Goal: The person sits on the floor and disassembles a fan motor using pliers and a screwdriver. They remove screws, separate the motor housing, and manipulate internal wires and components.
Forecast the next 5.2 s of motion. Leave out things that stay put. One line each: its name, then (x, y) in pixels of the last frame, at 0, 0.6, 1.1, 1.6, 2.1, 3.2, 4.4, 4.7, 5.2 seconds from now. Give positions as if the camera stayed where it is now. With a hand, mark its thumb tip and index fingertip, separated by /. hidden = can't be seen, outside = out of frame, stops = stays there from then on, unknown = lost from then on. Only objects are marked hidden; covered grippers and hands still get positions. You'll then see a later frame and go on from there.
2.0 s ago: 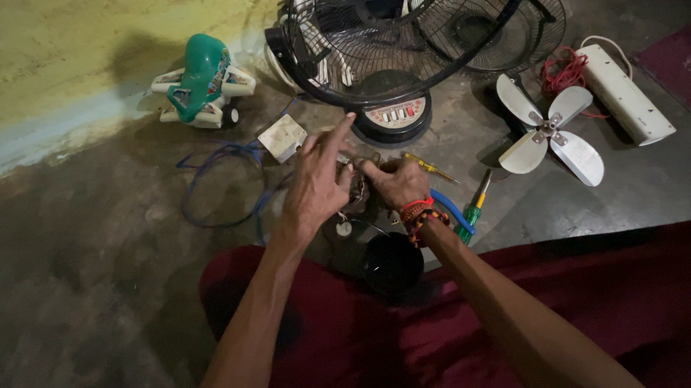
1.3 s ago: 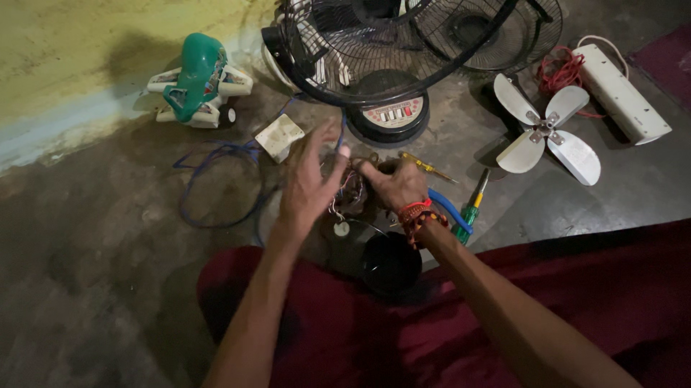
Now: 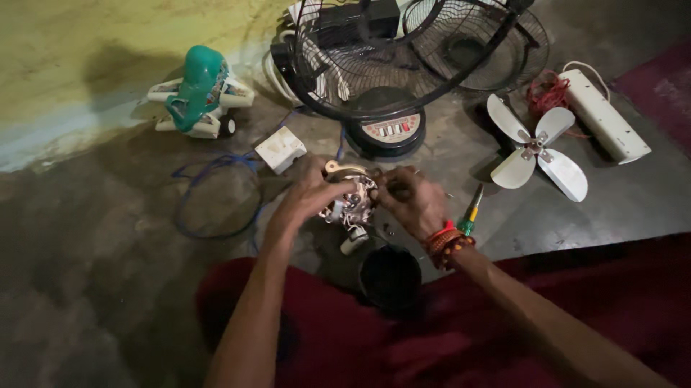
metal fan motor with wires: (349, 196) (349, 202) (359, 198) (365, 199) (364, 192) (361, 181) (374, 185) stops
blue-handled pliers: (438, 215) (438, 215) (438, 215) (438, 215) (438, 215) (438, 215) (419, 206) (416, 209) (418, 152)
left hand: (354, 187)/(330, 168) (355, 180)/(347, 181) (364, 186)/(351, 177) (376, 199)/(365, 169) (372, 191)/(358, 158) (368, 181)/(347, 143) (384, 203)/(356, 137) (383, 202)/(356, 138) (390, 201)/(348, 136)
right hand: (375, 193)/(383, 180) (368, 176)/(375, 167) (390, 175)/(395, 167) (383, 185)/(389, 174) (384, 181)/(389, 174) (384, 162)/(387, 160) (425, 211)/(431, 192) (419, 231)/(429, 201) (444, 160)/(435, 154)

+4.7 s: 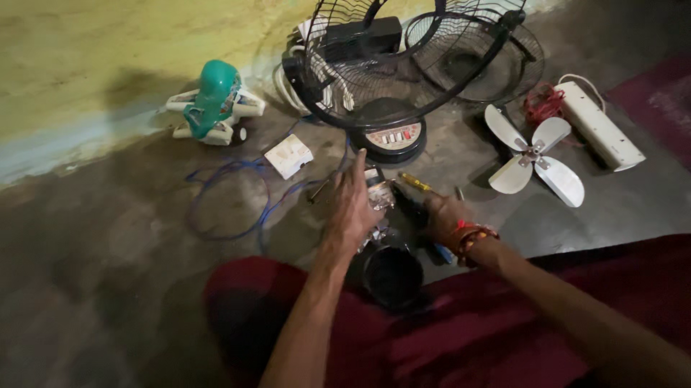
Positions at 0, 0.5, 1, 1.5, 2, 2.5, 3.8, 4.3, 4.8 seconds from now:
blue-handled pliers: (419, 216) (419, 160) (410, 150) (430, 177) (439, 215) (433, 218) (432, 216) (430, 214) (444, 231)
right hand: (422, 237)/(432, 208) (444, 168)/(436, 162) (435, 150)/(419, 142) (428, 197)/(429, 189) (439, 228)/(431, 221) (433, 231)/(423, 218) (435, 230)/(429, 216) (436, 225)/(441, 209) (396, 192)/(401, 189)

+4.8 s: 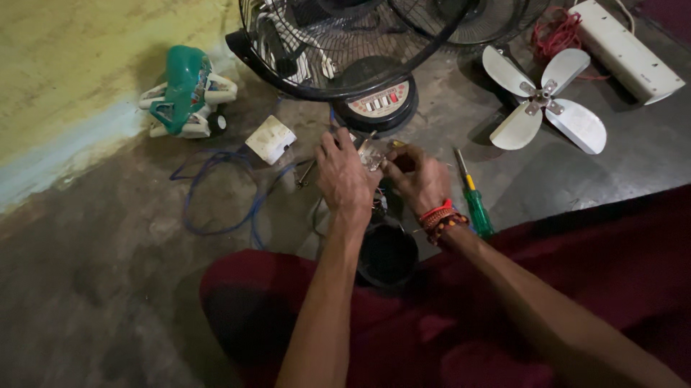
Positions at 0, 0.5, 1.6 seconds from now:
blue-handled pliers: (444, 203) (462, 221) (462, 221)

